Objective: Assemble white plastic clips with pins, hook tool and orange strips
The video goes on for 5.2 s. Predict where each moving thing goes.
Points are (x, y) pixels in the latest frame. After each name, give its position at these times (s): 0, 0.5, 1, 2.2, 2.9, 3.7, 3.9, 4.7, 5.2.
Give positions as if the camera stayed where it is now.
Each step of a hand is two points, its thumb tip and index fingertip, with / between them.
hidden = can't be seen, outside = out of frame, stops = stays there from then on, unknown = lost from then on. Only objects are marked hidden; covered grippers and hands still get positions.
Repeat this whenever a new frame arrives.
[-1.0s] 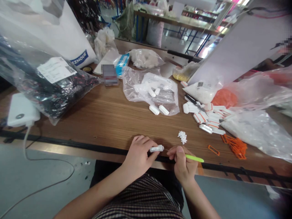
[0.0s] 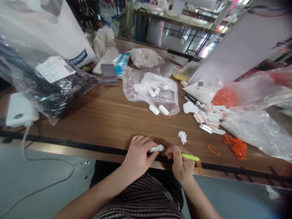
green-handled hook tool: (186, 156) (186, 155) (188, 156) (181, 153) (187, 149) (183, 153) (180, 157) (182, 155) (183, 156)
right hand: (175, 148)/(167, 155) (175, 147)/(167, 155) (177, 147)/(168, 155) (170, 150)/(165, 150) (178, 141)/(169, 147) (172, 144)/(165, 152) (170, 148)/(164, 154) (172, 146)/(164, 153) (172, 147)/(165, 154)

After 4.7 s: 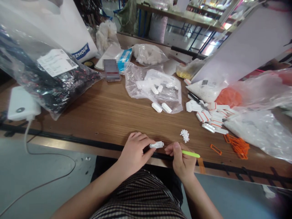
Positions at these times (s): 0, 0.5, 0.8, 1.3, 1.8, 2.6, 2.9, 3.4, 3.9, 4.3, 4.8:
white plastic clip: (157, 145) (157, 145) (156, 145) (156, 145) (157, 145) (156, 144) (156, 144) (156, 145) (149, 135) (157, 129) (157, 131)
green-handled hook tool: (186, 153) (187, 154) (185, 152) (185, 152) (186, 153) (186, 151) (186, 151) (193, 151) (168, 143) (153, 131) (153, 131)
left hand: (155, 148)/(156, 146) (155, 147)/(156, 146) (155, 147)/(156, 146) (155, 147)/(156, 147) (155, 148)/(155, 146) (152, 146)/(154, 131) (152, 146)/(155, 131) (155, 150)/(156, 134) (149, 138)/(152, 129) (157, 131)/(161, 131) (157, 133)/(160, 130)
right hand: (175, 144)/(166, 151) (175, 145)/(167, 152) (173, 144)/(166, 151) (174, 143)/(166, 150) (174, 143)/(166, 150) (175, 142)/(166, 149) (174, 142)/(166, 148) (183, 140)/(174, 140) (172, 142)/(163, 131) (211, 144)/(207, 143) (217, 148)/(217, 151)

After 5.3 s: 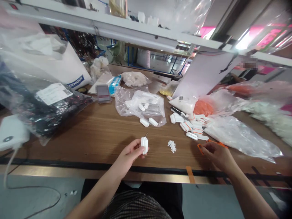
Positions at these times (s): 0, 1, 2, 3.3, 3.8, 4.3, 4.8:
white plastic clip: (144, 145) (146, 147) (154, 153) (155, 154) stops
orange plastic frame strip: (201, 149) (195, 146) (159, 151) (160, 157) stops
left hand: (146, 146)/(148, 146) (146, 150)/(148, 146) (157, 158)/(156, 151) (157, 160)/(155, 152) (157, 161)/(156, 153) stops
right hand: (199, 147)/(202, 151) (192, 148)/(191, 144) (161, 157)/(158, 155) (161, 156)/(158, 157) (162, 157)/(160, 160) (160, 157)/(160, 159) (162, 160)/(161, 164)

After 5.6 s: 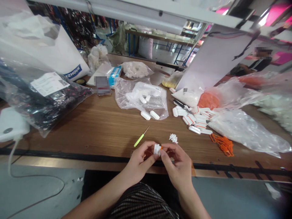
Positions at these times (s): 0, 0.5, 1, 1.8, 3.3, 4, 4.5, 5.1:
orange plastic frame strip: (161, 149) (160, 148) (158, 149) (155, 147) stops
left hand: (159, 155)/(159, 147) (160, 155)/(160, 148) (158, 154)/(158, 147) (155, 150)/(155, 143) (155, 149)/(156, 141) (154, 148)/(159, 140) (154, 148)/(161, 142) (156, 151)/(153, 134)
right hand: (162, 151)/(161, 147) (161, 150)/(160, 148) (161, 152)/(157, 145) (162, 154)/(160, 154) (160, 154)/(159, 156) (159, 150)/(159, 150) stops

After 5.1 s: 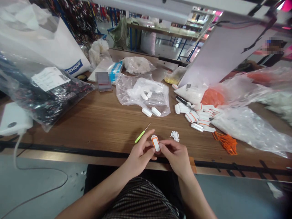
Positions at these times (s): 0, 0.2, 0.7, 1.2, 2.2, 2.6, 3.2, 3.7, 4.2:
white plastic clip: (156, 144) (156, 145) (155, 143) (159, 148) (158, 155) (157, 155) (156, 147) (156, 145) (205, 120)
orange plastic frame strip: (155, 142) (155, 144) (155, 143) (157, 146) (156, 154) (156, 155) (156, 146) (157, 144) hidden
left hand: (157, 148)/(154, 131) (156, 148)/(159, 136) (156, 146)/(156, 134) (157, 149)/(162, 140) (157, 149)/(163, 146) (158, 145)/(161, 145) (154, 139)/(157, 138) (158, 151)/(158, 136) (159, 153)/(158, 138)
right hand: (159, 145)/(158, 145) (159, 146)/(156, 144) (158, 149)/(155, 142) (161, 144)/(160, 146) (160, 149)/(160, 153) (158, 148)/(159, 151) (159, 154)/(157, 148) (159, 152)/(157, 148) (204, 117)/(203, 117)

